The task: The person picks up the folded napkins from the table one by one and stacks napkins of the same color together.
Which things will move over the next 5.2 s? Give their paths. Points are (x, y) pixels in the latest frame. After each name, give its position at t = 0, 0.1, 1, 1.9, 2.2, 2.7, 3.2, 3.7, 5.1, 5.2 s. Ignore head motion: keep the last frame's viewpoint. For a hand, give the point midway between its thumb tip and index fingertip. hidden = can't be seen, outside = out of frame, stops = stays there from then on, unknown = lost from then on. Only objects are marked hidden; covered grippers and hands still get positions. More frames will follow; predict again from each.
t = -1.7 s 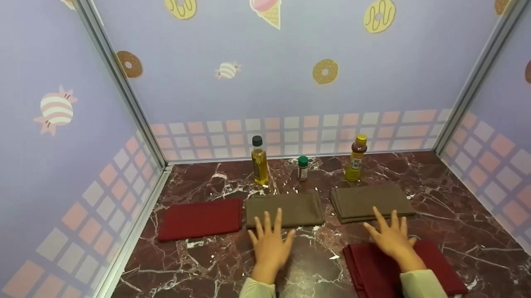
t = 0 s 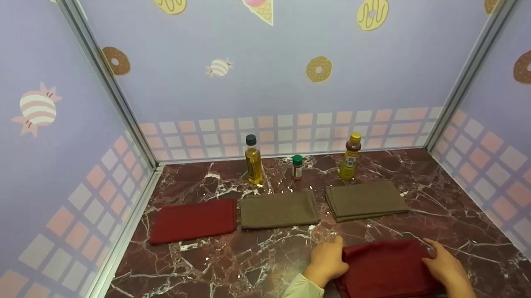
folded dark red napkin: (388, 267) (381, 266) (291, 237) (223, 226) (207, 224) (196, 219) stops
left hand: (339, 252) (334, 248) (253, 227) (188, 233) (170, 229) (157, 227) (154, 228) (174, 214) (248, 207) (248, 207)

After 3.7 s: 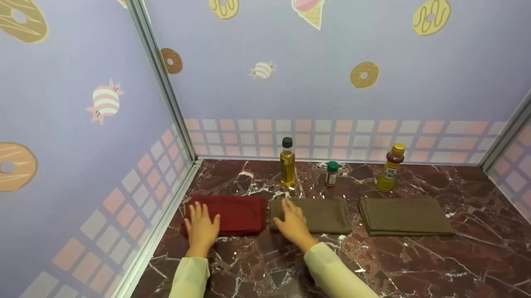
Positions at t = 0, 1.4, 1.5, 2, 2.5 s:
folded olive-brown napkin: (310, 215) (309, 215) (309, 215) (321, 210) (357, 203)
left hand: (209, 206) (278, 208) (279, 209) (293, 213) (328, 208)
right hand: (276, 206) (336, 214) (337, 214) (350, 204) (389, 199)

